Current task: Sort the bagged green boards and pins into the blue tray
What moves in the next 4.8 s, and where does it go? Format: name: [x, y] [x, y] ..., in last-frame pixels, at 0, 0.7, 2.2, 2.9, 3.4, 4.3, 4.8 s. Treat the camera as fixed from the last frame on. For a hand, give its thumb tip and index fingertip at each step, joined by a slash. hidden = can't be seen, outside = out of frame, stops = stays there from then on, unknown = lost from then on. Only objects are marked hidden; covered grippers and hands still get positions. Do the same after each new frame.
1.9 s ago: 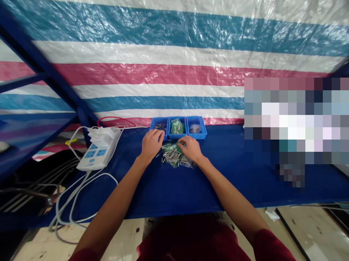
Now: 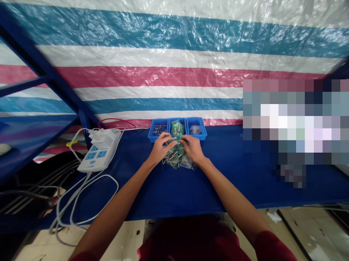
left hand: [176, 142]/[175, 141] [172, 138]/[175, 142] [174, 137]/[174, 142] [177, 141]/[174, 140] [171, 136]/[174, 140] [176, 140]/[173, 136] [173, 138]/[176, 138]
right hand: [180, 140]/[178, 142] [181, 139]/[181, 140] [180, 139]/[179, 141] [182, 137]/[181, 134] [182, 139]/[179, 139] stops

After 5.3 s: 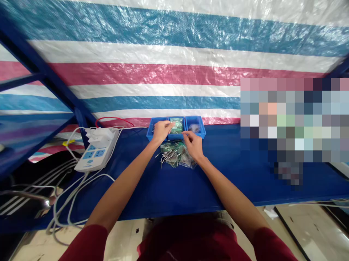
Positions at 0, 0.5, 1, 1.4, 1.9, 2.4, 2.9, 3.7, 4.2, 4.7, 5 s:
small clear plastic bag: hidden hidden hidden hidden hidden [184, 148] [177, 138] [173, 141] hidden hidden hidden
left hand: [175, 123]/[171, 132] [178, 131]/[175, 132] [170, 135]/[170, 139] [169, 139]/[170, 142] [171, 143]/[172, 145] [170, 142]/[172, 144] [175, 142]/[176, 139] [170, 135]/[171, 138] [167, 137]/[167, 141] [173, 146]/[174, 146] [172, 145]/[174, 146]
right hand: [184, 135]/[180, 135] [184, 136]/[180, 136] [181, 149]/[184, 149] [182, 147]/[182, 148] [181, 147]/[182, 146] [183, 146]/[184, 147] [180, 137]/[180, 138] [175, 141]/[176, 143] [180, 136]/[184, 148] [180, 148]/[183, 144] [181, 146]/[183, 145]

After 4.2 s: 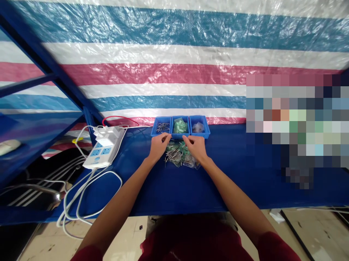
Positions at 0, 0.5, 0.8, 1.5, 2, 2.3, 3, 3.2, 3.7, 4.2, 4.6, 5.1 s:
bagged green board: hidden [183, 146] [184, 146] [179, 139] [178, 138] [178, 136] [179, 137] [178, 137] [179, 137] [179, 137] [179, 136] [177, 133]
left hand: [171, 136]/[171, 140] [177, 145]/[178, 145] [176, 144]/[178, 145] [179, 141]/[176, 144] [172, 134]/[175, 137] [177, 138]/[175, 139] [177, 138]/[174, 140] [176, 137]/[175, 139] [180, 141]/[176, 145] [176, 138]/[178, 136] [177, 138]/[175, 134] [176, 133]/[174, 133]
right hand: [184, 136]/[188, 147] [183, 148]/[187, 143] [185, 146]/[187, 144] [183, 136]/[182, 139] [185, 137]/[180, 136] [183, 137]/[181, 136] [183, 137]/[182, 137] [184, 137]/[180, 135] [184, 136]/[183, 136] [184, 137]/[181, 138] [187, 136]/[180, 134] [190, 132]/[189, 132]

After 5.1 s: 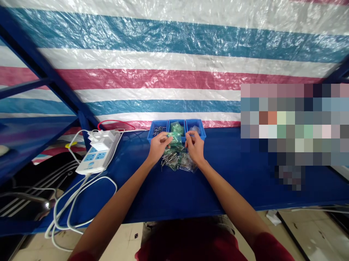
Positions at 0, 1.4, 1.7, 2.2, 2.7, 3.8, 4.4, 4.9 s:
bagged green board: [174, 137] [176, 130] stops
left hand: [173, 137]/[170, 137] [171, 142]/[172, 145] [174, 144]/[174, 145] [171, 141]/[171, 148] [172, 143]/[173, 145] [171, 143]/[176, 141] [173, 143]/[173, 140] [172, 142]/[170, 150]
right hand: [186, 135]/[185, 136] [179, 149]/[177, 150] [180, 144]/[178, 145] [178, 142]/[177, 144] [178, 140]/[180, 148] [182, 137]/[182, 146] [177, 142]/[176, 145] [177, 141]/[177, 146]

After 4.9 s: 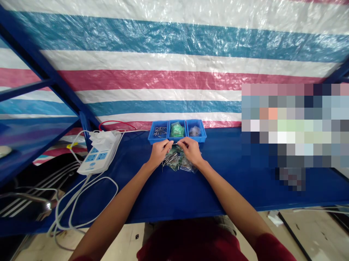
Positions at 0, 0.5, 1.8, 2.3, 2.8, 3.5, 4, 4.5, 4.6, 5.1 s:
small metal pin: [175, 143] [176, 142] [175, 143] [175, 143] [175, 141] [175, 143] [155, 131] hidden hidden hidden
left hand: [173, 142]/[171, 151] [172, 140]/[171, 143] [174, 142]/[173, 143] [174, 143]/[174, 146] [173, 140]/[172, 142] [173, 142]/[175, 140] [151, 130]/[154, 131] [165, 137]/[163, 144] [168, 140]/[165, 146] [170, 145]/[168, 151]
right hand: [178, 142]/[178, 147] [180, 139]/[181, 149] [177, 144]/[176, 147] [178, 143]/[179, 146] [178, 141]/[178, 148] [177, 143]/[177, 146] [179, 140]/[178, 146] [177, 147]/[178, 148] [176, 152]/[178, 149] [176, 155]/[178, 155]

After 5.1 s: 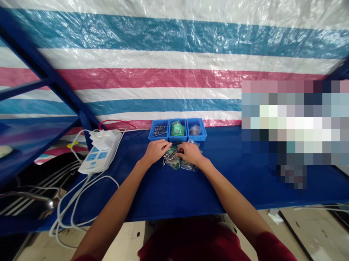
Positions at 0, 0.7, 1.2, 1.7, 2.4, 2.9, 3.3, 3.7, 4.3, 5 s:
left hand: [171, 144]/[169, 149] [174, 175]/[176, 150] [178, 162]/[178, 147] [178, 164]/[176, 146] [172, 140]/[173, 141] [173, 142]/[175, 143] [179, 143]/[178, 146] [175, 139]/[175, 144] [173, 138]/[172, 140] [175, 145]/[174, 141]
right hand: [176, 154]/[179, 154] [184, 174]/[182, 149] [178, 160]/[180, 145] [180, 157]/[181, 145] [181, 152]/[180, 150] [182, 151]/[183, 149] [182, 141]/[183, 142] [177, 137]/[180, 141] [178, 136]/[178, 144] [177, 141]/[177, 146]

